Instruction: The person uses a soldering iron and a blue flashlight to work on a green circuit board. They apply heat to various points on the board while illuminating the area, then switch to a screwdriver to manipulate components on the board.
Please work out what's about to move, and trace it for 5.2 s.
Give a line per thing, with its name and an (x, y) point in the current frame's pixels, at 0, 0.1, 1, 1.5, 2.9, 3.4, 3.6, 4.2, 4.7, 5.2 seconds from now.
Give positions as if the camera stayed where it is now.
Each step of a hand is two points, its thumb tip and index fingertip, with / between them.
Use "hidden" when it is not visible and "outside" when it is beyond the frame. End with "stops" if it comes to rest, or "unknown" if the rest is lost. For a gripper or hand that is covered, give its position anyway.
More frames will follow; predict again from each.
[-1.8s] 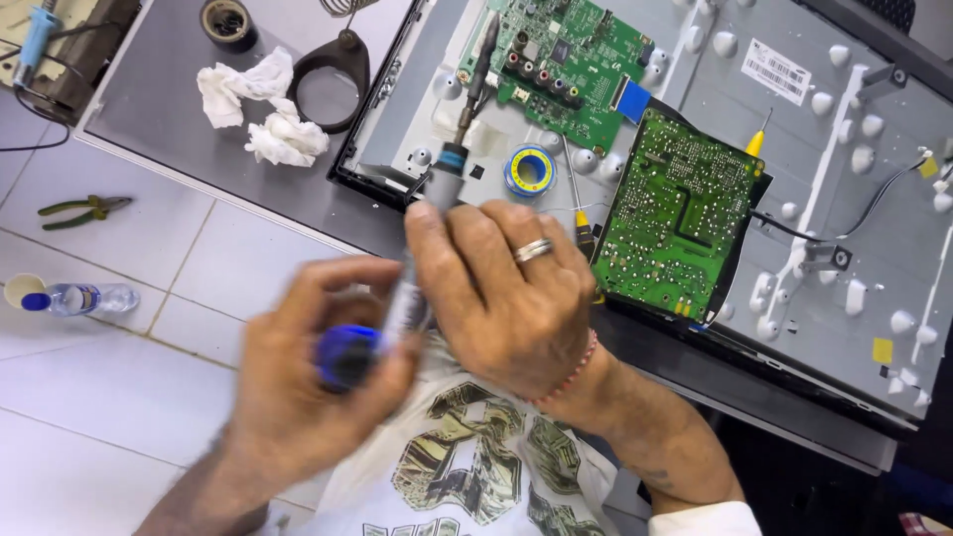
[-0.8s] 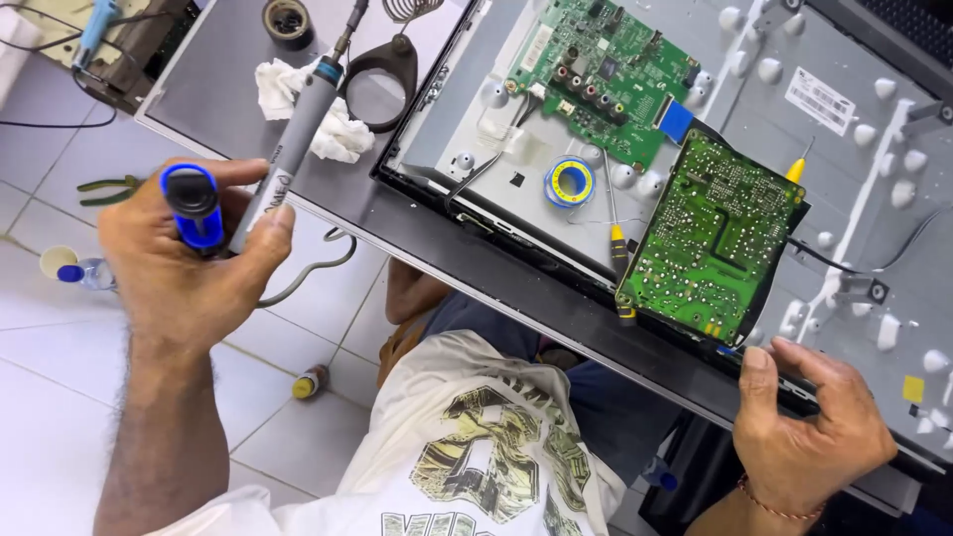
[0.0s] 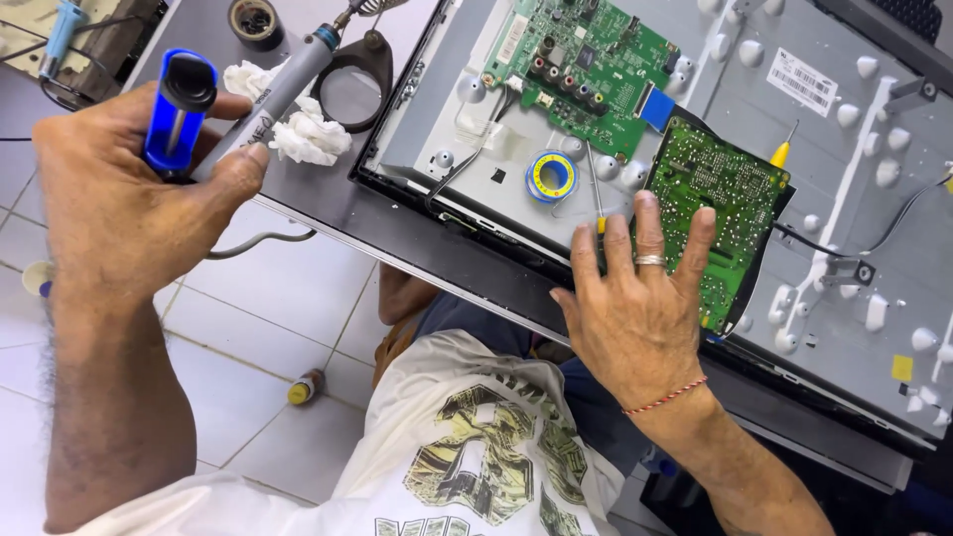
grey soldering iron: (280, 95) (277, 88) (281, 76) (307, 43) (298, 58) (298, 58) hidden hidden hidden hidden
blue and silver desoldering pump: (176, 131) (172, 117) (171, 96) (254, 21) hidden (593, 287) (600, 283) (597, 270) (598, 274) (603, 275)
yellow and black screwdriver: (602, 223) (602, 223) (595, 228) (592, 233) (730, 392) (751, 338) (753, 322) (750, 293) (806, 270) (766, 269)
left hand: (252, 152)/(242, 116) (245, 140)/(241, 105) (249, 126)/(243, 101) (273, 100)/(239, 96) (303, 145)/(289, 71) (639, 295)/(617, 233) (635, 289)/(619, 227) (632, 273)/(630, 221) (626, 281)/(626, 219) (626, 281)/(629, 216)
right hand: (567, 294)/(588, 229) (575, 290)/(589, 226) (600, 287)/(597, 243) (596, 297)/(595, 246) (719, 411)/(717, 370) (748, 348)/(745, 321) (748, 330)/(748, 305) (753, 311)/(742, 281) (826, 277)/(769, 253) (771, 280)/(754, 256)

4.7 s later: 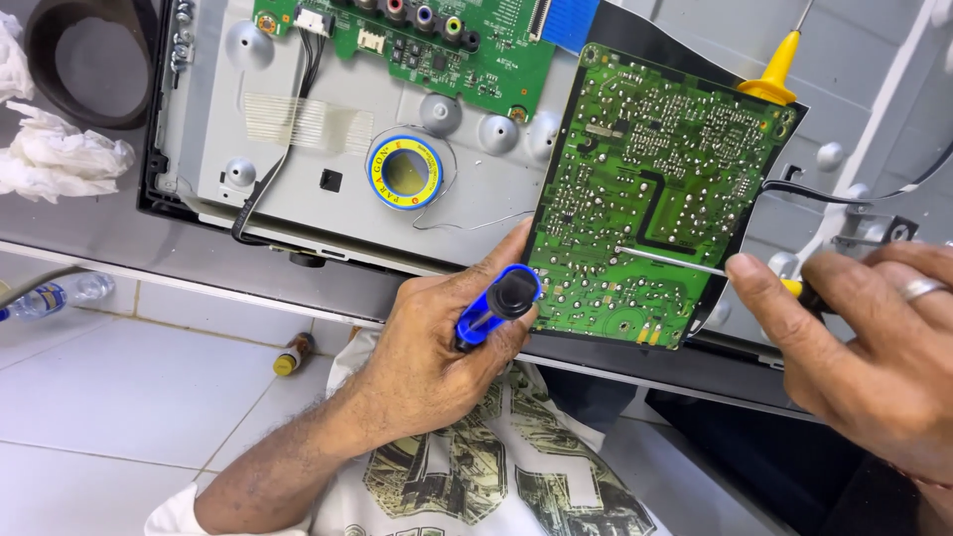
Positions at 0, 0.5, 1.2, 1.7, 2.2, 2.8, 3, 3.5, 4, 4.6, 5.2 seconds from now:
blue and silver desoldering pump: (488, 313) (498, 314) (500, 316) (500, 318) (481, 329) (483, 318) (486, 317) (485, 322) (487, 326) (267, 416) (38, 389)
yellow and black screwdriver: (786, 286) (732, 274) (763, 346) (692, 289) (716, 305) (751, 329) (745, 322) (751, 329) (750, 321) (810, 320) (776, 333)
left hand: (529, 317)/(526, 222) (528, 318)/(528, 219) (520, 327)/(522, 224) (515, 329)/(524, 218) (506, 329)/(512, 238) (521, 320)/(521, 229) (520, 318)/(522, 226) (515, 326)/(519, 232) (519, 323)/(520, 232) (367, 384)/(338, 298) (158, 371)/(115, 300)
right hand: (819, 289)/(734, 258) (741, 284)/(717, 253) (773, 347)/(715, 297) (714, 310)/(680, 267) unknown

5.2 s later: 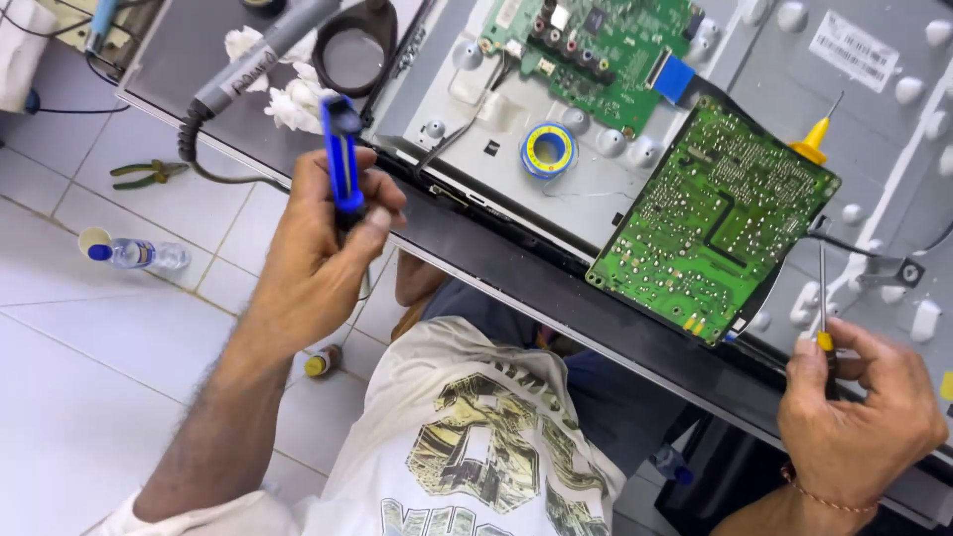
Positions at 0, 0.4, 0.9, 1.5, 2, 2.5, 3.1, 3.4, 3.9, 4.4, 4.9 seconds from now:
grey soldering iron: (268, 48) (268, 48) (268, 48) (268, 48) (268, 48) outside (183, 10) (347, 205) (590, 227) (575, 183) (553, 192)
blue and silver desoldering pump: (345, 179) (476, 126) outside (564, 63) stops
yellow and black screwdriver: (823, 341) (816, 338) (816, 339) (821, 343) (815, 336) (833, 342) (831, 346) (871, 419) (800, 374) (793, 367) (780, 365)
left hand: (386, 211)/(375, 159) (478, 173)/(472, 81) (609, 37)/outside (313, 9)/(284, 39) (316, 52)/(296, 48) outside (97, 16)/(140, 4) (238, 206)/(255, 193) (566, 231)/(565, 224) (548, 191)/(547, 195) (536, 200)/(537, 204)
right hand: (813, 338)/(839, 319) (807, 339)/(833, 325) (808, 334)/(828, 327) (810, 342)/(831, 329) (810, 343)/(828, 331) (822, 341)/(842, 332) (831, 349)/(851, 342) (881, 447)/(891, 426) (785, 389)/(818, 368) (780, 382)/(810, 360) (770, 381)/(802, 355)

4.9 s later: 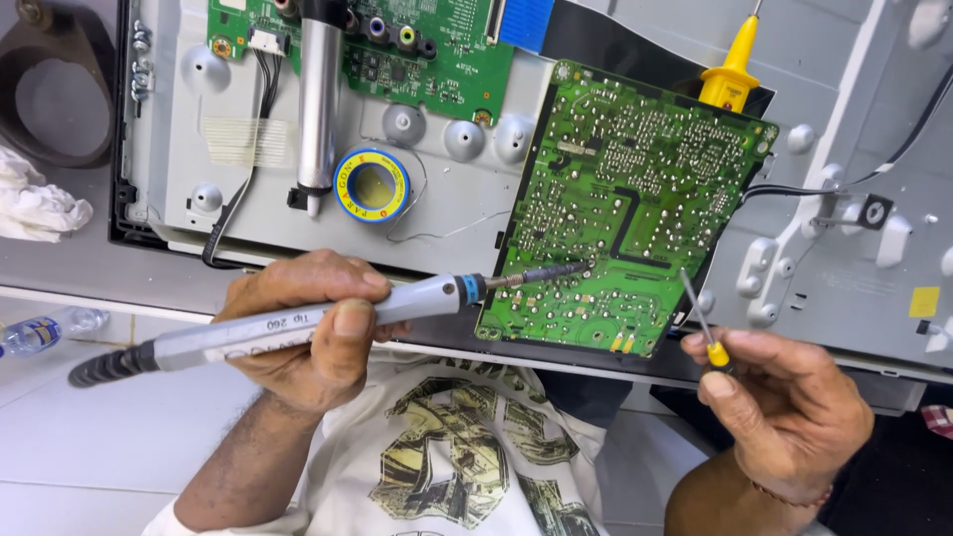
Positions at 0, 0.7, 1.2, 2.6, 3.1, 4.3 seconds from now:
grey soldering iron: (345, 316) (350, 300) (339, 303) (340, 376) (342, 372) (335, 297)
yellow and black screwdriver: (716, 354) (702, 339) (701, 340) (703, 328) (702, 322) (714, 328)
left hand: (348, 301)/(365, 284) (343, 282)/(370, 275) (341, 284)/(365, 271) (366, 351)/(378, 335) (370, 342)/(383, 330) (354, 264)/(368, 265)
right hand: (708, 376)/(739, 338) (704, 358)/(717, 332) (709, 355)/(707, 332) (717, 343)/(717, 314) (717, 334)/(714, 311) (721, 334)/(724, 316)

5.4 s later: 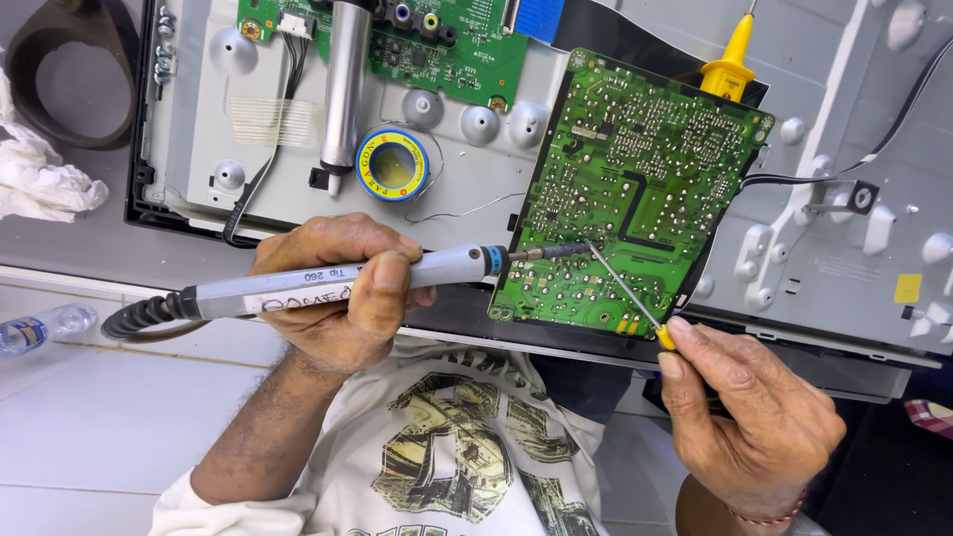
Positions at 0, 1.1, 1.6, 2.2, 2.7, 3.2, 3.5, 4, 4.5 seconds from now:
grey soldering iron: (372, 277) (377, 273) (375, 274) (333, 292) (327, 289) (371, 279) (372, 328) (449, 416) (417, 387)
yellow and black screwdriver: (666, 337) (674, 346) (665, 342) (730, 336) (724, 326) (730, 319) (721, 316) (700, 308) (698, 305)
left hand: (393, 252)/(403, 254) (384, 251)/(395, 250) (382, 253)/(395, 251) (317, 248)/(360, 276) (317, 248)/(352, 274) (379, 257)/(390, 259) (405, 300)/(401, 289) (494, 421)/(475, 393) (478, 365)/(447, 330)
right hand: (671, 343)/(679, 329) (673, 353)/(687, 340) (667, 349)/(681, 338) (731, 353)/(742, 325) (721, 340)/(730, 320) (727, 327)/(739, 306) (721, 323)/(731, 305) (696, 314)/(715, 301) (697, 309)/(711, 302)

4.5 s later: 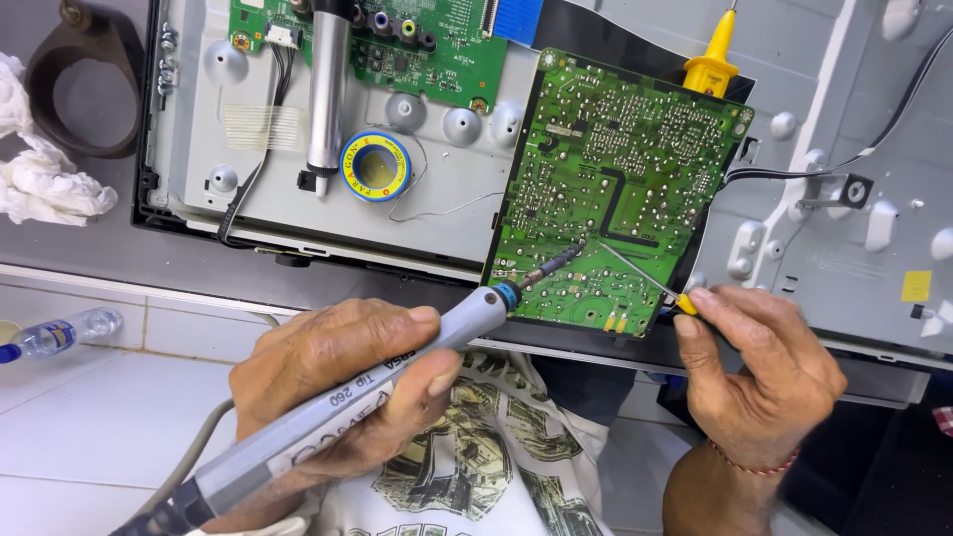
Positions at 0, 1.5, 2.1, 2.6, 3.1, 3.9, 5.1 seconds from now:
grey soldering iron: (387, 380) (402, 371) (420, 406) (455, 410) (469, 506) (931, 450) (768, 346)
yellow and black screwdriver: (685, 302) (818, 325) (788, 264) (802, 244) (810, 237) stops
left hand: (448, 359)/(418, 324) (429, 356)/(410, 327) (528, 380)/(495, 344) (539, 377)/(517, 350) (591, 473)/(555, 416) outside/(726, 518) (486, 293)/(473, 227)
right hand: (684, 307)/(698, 299) (812, 336)/(832, 326) (782, 277)/(802, 267) (809, 258)/(811, 245) (766, 383)/(811, 359) (921, 422)/outside (766, 340)/(752, 315)

